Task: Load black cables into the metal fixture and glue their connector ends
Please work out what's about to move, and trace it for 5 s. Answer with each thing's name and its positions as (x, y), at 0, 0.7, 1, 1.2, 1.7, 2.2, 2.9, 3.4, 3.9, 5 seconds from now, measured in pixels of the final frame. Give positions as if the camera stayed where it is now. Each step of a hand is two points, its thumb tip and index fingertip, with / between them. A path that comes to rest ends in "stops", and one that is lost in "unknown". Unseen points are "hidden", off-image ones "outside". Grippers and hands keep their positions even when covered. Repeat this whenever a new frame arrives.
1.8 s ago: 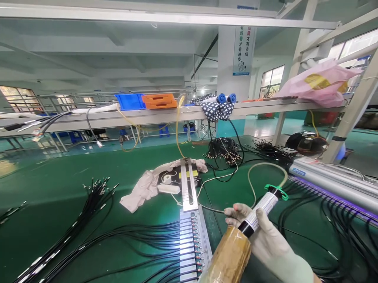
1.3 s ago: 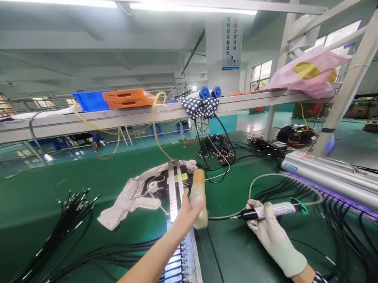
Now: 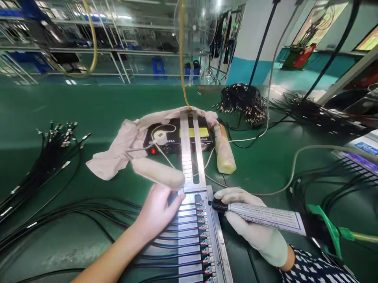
glue dispensing syringe with white label: (269, 218) (267, 231) (268, 231) (269, 233) (271, 234) (270, 232) (268, 229) (270, 233) (270, 231) (274, 238)
right hand: (228, 212)/(224, 207) (222, 223)/(220, 212) (222, 222)/(220, 211) (223, 222)/(221, 213) (224, 223)/(223, 215) (224, 220)/(221, 212) (222, 218)/(221, 210) (225, 222)/(222, 214) (223, 221)/(221, 212) (226, 228)/(223, 217)

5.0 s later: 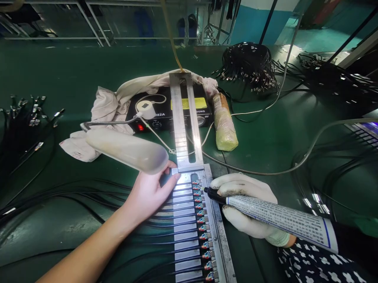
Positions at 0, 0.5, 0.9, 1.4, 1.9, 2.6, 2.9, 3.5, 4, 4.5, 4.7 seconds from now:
glue dispensing syringe with white label: (280, 219) (282, 218) (282, 218) (281, 215) (279, 213) (283, 215) (294, 219) (286, 219) stops
right hand: (224, 208)/(220, 197) (226, 206)/(221, 200) (226, 206)/(222, 199) (225, 205)/(221, 198) (223, 202)/(220, 195) (227, 205)/(222, 199) (233, 208)/(227, 201) (227, 210)/(223, 203) stops

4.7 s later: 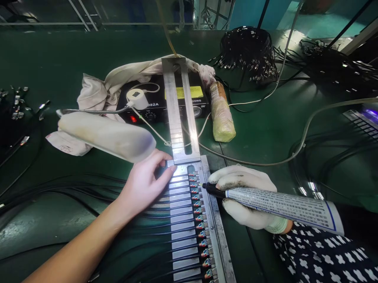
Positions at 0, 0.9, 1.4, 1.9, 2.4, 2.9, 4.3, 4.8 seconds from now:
glue dispensing syringe with white label: (282, 206) (286, 208) (282, 206) (299, 233) (289, 221) (292, 224) (297, 235) (302, 239)
right hand: (224, 199)/(219, 192) (225, 201)/(219, 194) (222, 198)/(218, 191) (232, 214)/(227, 206) (225, 208)/(220, 201) (227, 213)/(222, 204) (230, 219)/(223, 211) (232, 221)/(225, 213)

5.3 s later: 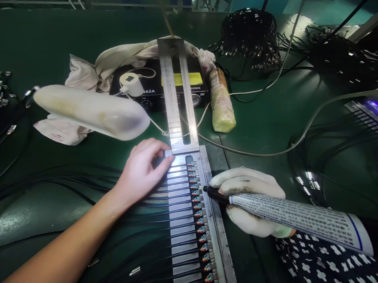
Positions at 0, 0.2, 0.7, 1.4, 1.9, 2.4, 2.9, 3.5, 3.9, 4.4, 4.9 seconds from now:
glue dispensing syringe with white label: (298, 218) (296, 217) (319, 233) (304, 234) (308, 236) (306, 235) (304, 231) (304, 231) (325, 251) (309, 247) (313, 252)
right hand: (228, 205)/(222, 197) (227, 205)/(221, 196) (236, 211)/(230, 202) (231, 216)/(224, 206) (235, 218)/(226, 208) (235, 217)/(226, 209) (231, 215)/(224, 204) (230, 214)/(224, 203) (245, 226)/(237, 218) (234, 226)/(226, 214) (238, 230)/(229, 220)

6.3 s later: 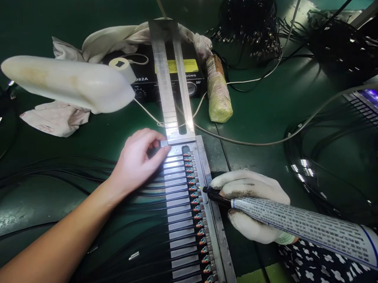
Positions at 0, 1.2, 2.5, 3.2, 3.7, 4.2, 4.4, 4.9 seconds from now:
glue dispensing syringe with white label: (304, 224) (309, 243) (309, 241) (309, 241) (312, 244) (311, 242) (309, 240) (311, 245)
right hand: (230, 210)/(222, 199) (231, 223)/(224, 210) (232, 220)/(225, 210) (233, 220)/(224, 210) (235, 222)/(225, 214) (235, 221)/(226, 211) (234, 219)/(225, 209) (234, 224)/(227, 212)

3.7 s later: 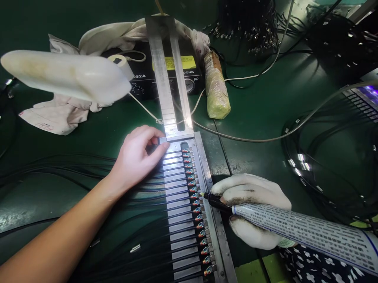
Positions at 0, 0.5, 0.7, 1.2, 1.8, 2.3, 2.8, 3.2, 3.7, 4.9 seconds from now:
glue dispensing syringe with white label: (304, 231) (304, 229) (302, 227) (303, 231) (311, 253) (313, 255) (312, 251) (309, 246) (324, 263) (316, 257)
right hand: (232, 213)/(223, 205) (232, 213)/(223, 203) (231, 211)/(222, 201) (231, 215)/(224, 204) (232, 223)/(224, 213) (235, 224)/(226, 218) (233, 224)/(225, 215) (232, 222)/(224, 212) (242, 231)/(232, 225) (238, 229)/(229, 224)

